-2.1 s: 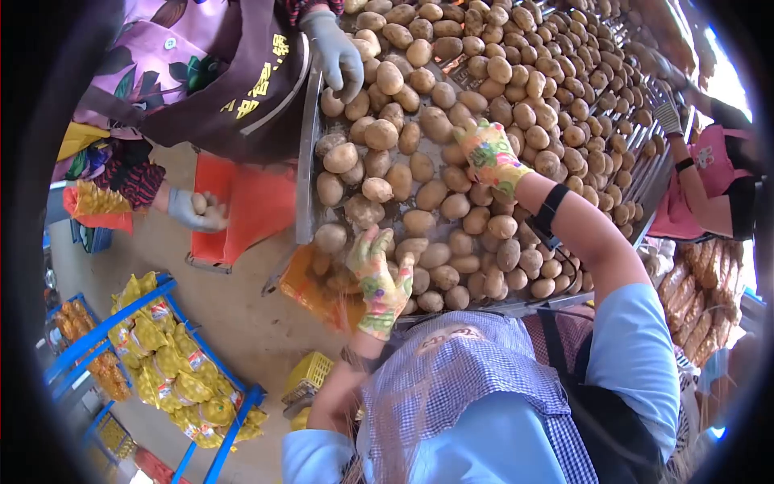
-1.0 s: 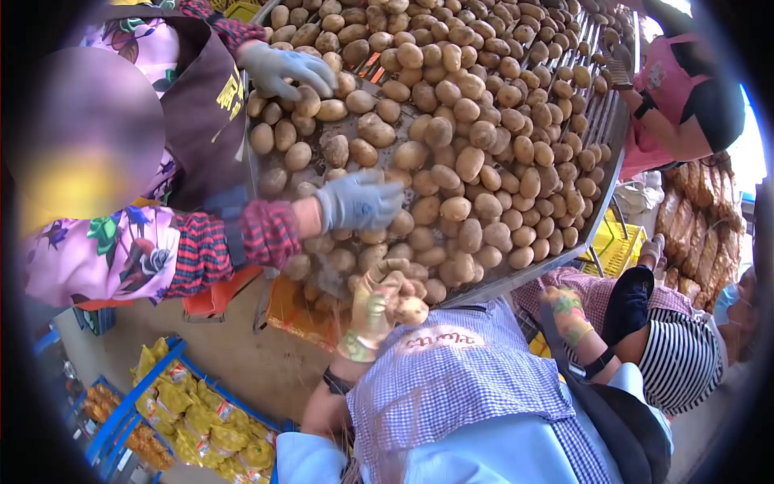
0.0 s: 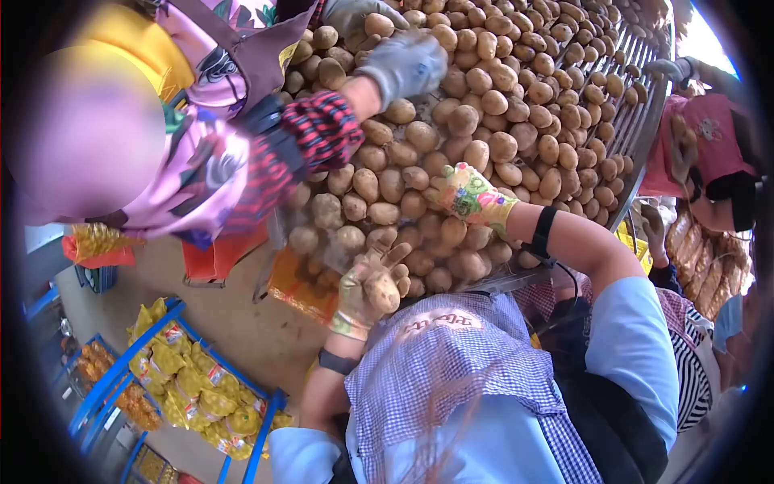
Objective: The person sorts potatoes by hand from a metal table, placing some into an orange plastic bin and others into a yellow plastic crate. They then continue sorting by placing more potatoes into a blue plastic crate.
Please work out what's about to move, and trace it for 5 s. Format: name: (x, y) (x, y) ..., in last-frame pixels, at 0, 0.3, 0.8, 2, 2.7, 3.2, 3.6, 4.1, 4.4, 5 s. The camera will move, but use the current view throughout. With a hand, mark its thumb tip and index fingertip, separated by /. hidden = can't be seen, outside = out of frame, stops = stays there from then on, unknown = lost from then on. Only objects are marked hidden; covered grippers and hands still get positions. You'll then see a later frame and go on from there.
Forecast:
handful of brown potatoes: (382, 292) (395, 286) (406, 252) (383, 273) (410, 274) (350, 307) (396, 253) (417, 256) (388, 275) (411, 241)
left hand: (366, 262)/(389, 232) (388, 253)/(396, 223) (424, 267)/(406, 220) (375, 231)/(381, 225) (411, 278)/(405, 246) (305, 282)/(333, 266) (395, 254)/(388, 221) (397, 238)/(403, 220) (375, 233)/(376, 228) (412, 250)/(397, 220)
right hand: (447, 205)/(431, 191) (444, 214)/(417, 216) (433, 263)/(404, 222) (425, 173)/(422, 134) (424, 247)/(423, 245) (379, 302)/(370, 263) (420, 276)/(405, 224) (423, 277)/(424, 232) (435, 254)/(433, 223) (478, 182)/(482, 152)

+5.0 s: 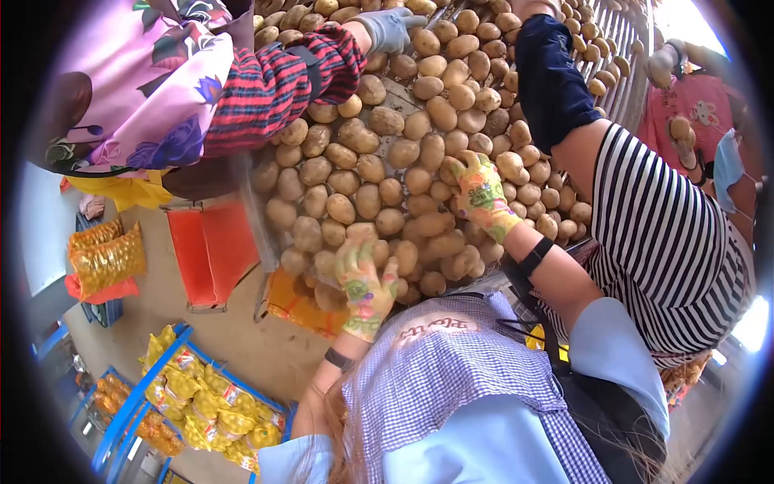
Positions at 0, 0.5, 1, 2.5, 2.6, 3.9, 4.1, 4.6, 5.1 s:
handful of brown potatoes: (396, 253) (412, 223) (383, 256) (381, 295) (379, 290) (188, 277) hidden hidden hidden
oval brown potato: hidden hidden hidden (447, 218) (440, 241) hidden hidden hidden hidden
left hand: (398, 262)/(379, 234) (425, 226)/(418, 210) (345, 230)/(382, 232) (339, 273)/(387, 255) (347, 270)/(387, 249) (177, 297)/(176, 281) (179, 294)/(188, 283) (321, 270)/(312, 257) (393, 261)/(382, 233)
right hand: (458, 185)/(459, 153) (458, 205)/(458, 185) (445, 174)/(452, 130) (446, 242)/(444, 211) (442, 268)/(427, 226) (382, 270)/(379, 256) (397, 262)/(392, 251) (447, 212)/(462, 169) (475, 140)/(504, 107)

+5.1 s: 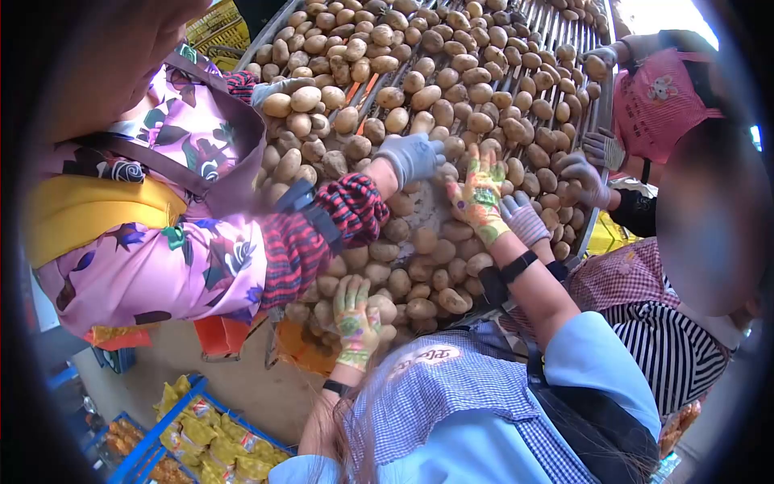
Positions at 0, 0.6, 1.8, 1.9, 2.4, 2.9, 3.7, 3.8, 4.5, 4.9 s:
handful of brown potatoes: hidden hidden (403, 350) (407, 353) (407, 359) (402, 377) (401, 380) (401, 380) (403, 374) (413, 373)
left hand: (383, 306)/(371, 282) (359, 272)/(351, 263) (384, 376)/(394, 321) (385, 377)/(398, 325) (383, 382)/(396, 339) (383, 378)/(421, 349) (370, 377)/(411, 353) (372, 377)/(411, 352) (413, 377)/(418, 358) (381, 369)/(413, 355)
right hand: (444, 187)/(468, 152) (383, 247)/(396, 222) (418, 239)/(415, 229) (427, 134)/(431, 130) (491, 265)/(492, 256) (437, 348)/(424, 325) (434, 335)/(426, 306) (433, 336)/(426, 308) (535, 361)/(537, 348) (493, 192)/(498, 154)

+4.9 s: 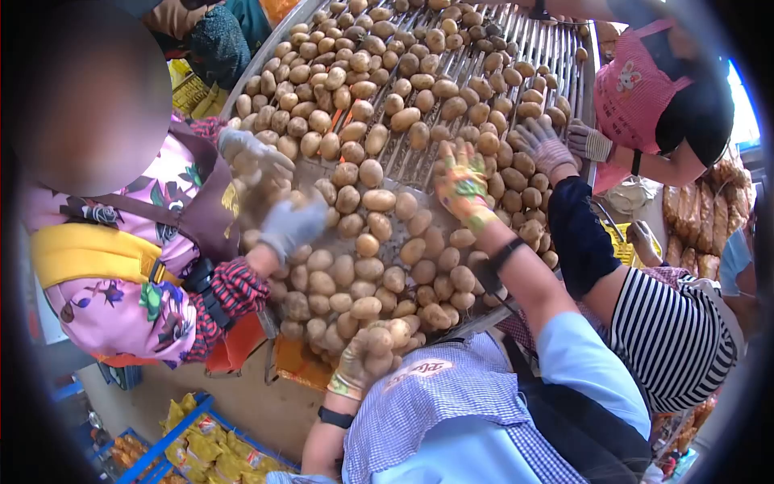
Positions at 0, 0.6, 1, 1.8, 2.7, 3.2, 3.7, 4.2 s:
handful of brown potatoes: (385, 342) (377, 331) (374, 328) (363, 332) (201, 344) hidden hidden hidden
left hand: (354, 336)/(385, 327) (346, 324)/(380, 317) (365, 325)/(379, 312) (377, 334)/(376, 312) (192, 364)/(198, 355) (338, 270)/(313, 249) (329, 271)/(311, 254) (354, 266)/(339, 249)
right hand: (445, 183)/(444, 150) (460, 153)/(457, 154) (427, 171)/(428, 168) (415, 232)/(386, 236) (221, 352)/(228, 338) (401, 280)/(392, 254) (327, 182)/(321, 171) (370, 229)/(363, 211)

